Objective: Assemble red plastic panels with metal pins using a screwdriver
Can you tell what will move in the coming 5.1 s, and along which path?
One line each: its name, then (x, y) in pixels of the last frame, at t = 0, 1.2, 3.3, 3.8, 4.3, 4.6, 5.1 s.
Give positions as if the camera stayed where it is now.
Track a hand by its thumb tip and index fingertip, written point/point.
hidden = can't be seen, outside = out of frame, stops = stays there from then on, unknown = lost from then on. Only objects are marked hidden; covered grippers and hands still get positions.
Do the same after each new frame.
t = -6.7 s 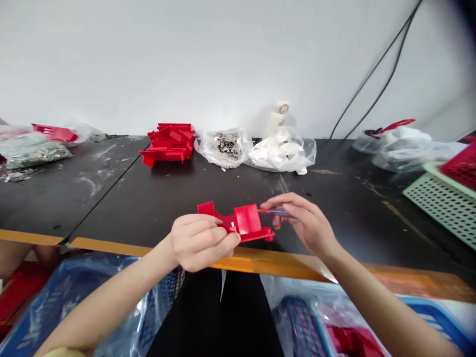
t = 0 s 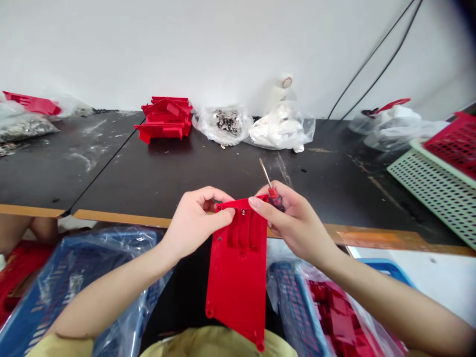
red plastic panel: (238, 270) (260, 265) (229, 213) (229, 210) (228, 207) (230, 202) (228, 194)
purple-handled screwdriver: (273, 192) (301, 244) (258, 202) (263, 217) (263, 221) (263, 223) (259, 213)
left hand: (236, 214)/(234, 209) (244, 287)/(292, 285) (208, 243)/(217, 250) unknown
right hand: (247, 197)/(261, 207) (289, 240)/(286, 250) (254, 201)/(262, 207) (267, 221)/(259, 220) (261, 223)/(260, 225) (260, 223)/(261, 228) (257, 212)/(256, 214)

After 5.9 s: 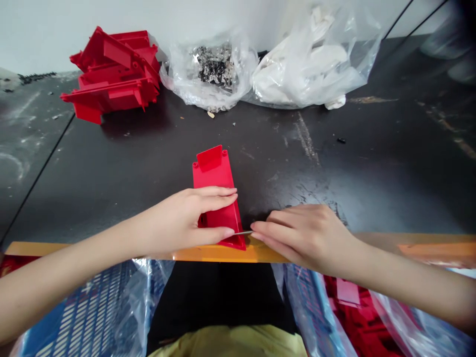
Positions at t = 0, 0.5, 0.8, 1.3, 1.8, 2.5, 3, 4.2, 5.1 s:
red plastic panel: (218, 196) (216, 198) (216, 198) (216, 198) (215, 198) (215, 198) (215, 197) (213, 198) (202, 200)
purple-handled screwdriver: (259, 232) (253, 236) (253, 235) (254, 235) (258, 232) (252, 231) (254, 227) (251, 227) (247, 228)
left hand: (230, 232)/(241, 204) (223, 235)/(235, 202) (218, 230)/(233, 200) (225, 233)/(236, 199) (224, 232)/(235, 190) (222, 235)/(236, 201) (222, 229)/(236, 198) (220, 219)/(233, 187) (203, 241)/(199, 200)
right hand: (260, 232)/(258, 232) (256, 237)/(256, 238) (256, 236)/(257, 238) (252, 235)/(258, 240) (249, 232)/(258, 242) (248, 230)/(252, 234) (246, 225)/(260, 236) (242, 223)/(262, 233) (237, 235)/(237, 235)

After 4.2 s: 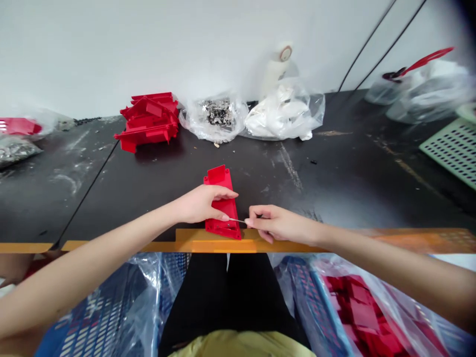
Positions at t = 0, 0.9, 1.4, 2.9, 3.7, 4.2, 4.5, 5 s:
purple-handled screwdriver: (250, 222) (247, 222) (241, 223) (244, 220) (243, 222) (243, 222) (245, 208) (399, 236)
left hand: (228, 218)/(236, 196) (216, 234)/(212, 204) (219, 234)/(212, 204) (212, 233)/(215, 204) (218, 229)/(216, 204) (218, 225)/(217, 208) (209, 216)/(213, 206) (208, 216)/(206, 201)
right hand: (244, 219)/(258, 227) (240, 227)/(241, 229) (235, 223)/(241, 228) (240, 224)/(242, 228) (238, 223)/(255, 227) (237, 224)/(252, 229) (240, 208)/(253, 217) (431, 228)/(356, 236)

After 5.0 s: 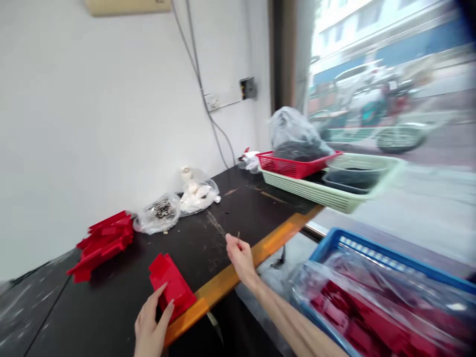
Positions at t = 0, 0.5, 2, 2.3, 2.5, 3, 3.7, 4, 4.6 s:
red plastic panel: (172, 285) (166, 291) (164, 290) (164, 292) (159, 292) (166, 293) stops
purple-handled screwdriver: (238, 241) (231, 259) hidden (152, 296) (146, 294) (175, 282) (158, 275) (159, 277) (162, 279)
left hand: (167, 299)/(165, 287) (172, 304)/(165, 289) (171, 327)/(179, 312) (171, 327)/(178, 316) (171, 328)/(176, 315) (174, 326)/(180, 306) (172, 325)/(178, 306) (176, 324)/(181, 307) (169, 326)/(178, 304)
right hand: (232, 233)/(236, 251) (224, 243)/(222, 249) unknown

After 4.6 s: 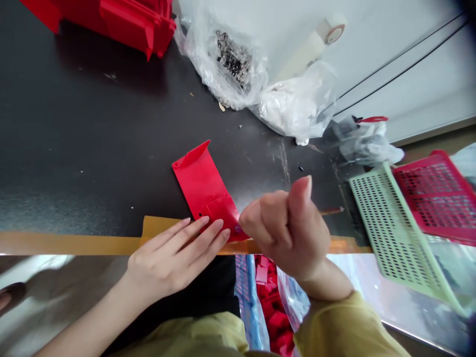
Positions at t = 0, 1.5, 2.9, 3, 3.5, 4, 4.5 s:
purple-handled screwdriver: (286, 220) (298, 245) (353, 239) (344, 241) (303, 234) (297, 240) (297, 237)
left hand: (202, 244)/(227, 231) (203, 238)/(219, 238) (209, 239)/(232, 226) (209, 240)/(229, 228) (210, 241)/(229, 229) stops
right hand: (301, 176)/(289, 248) (284, 251)/(292, 266) (381, 181)/(322, 214) (376, 187)/(320, 233) unknown

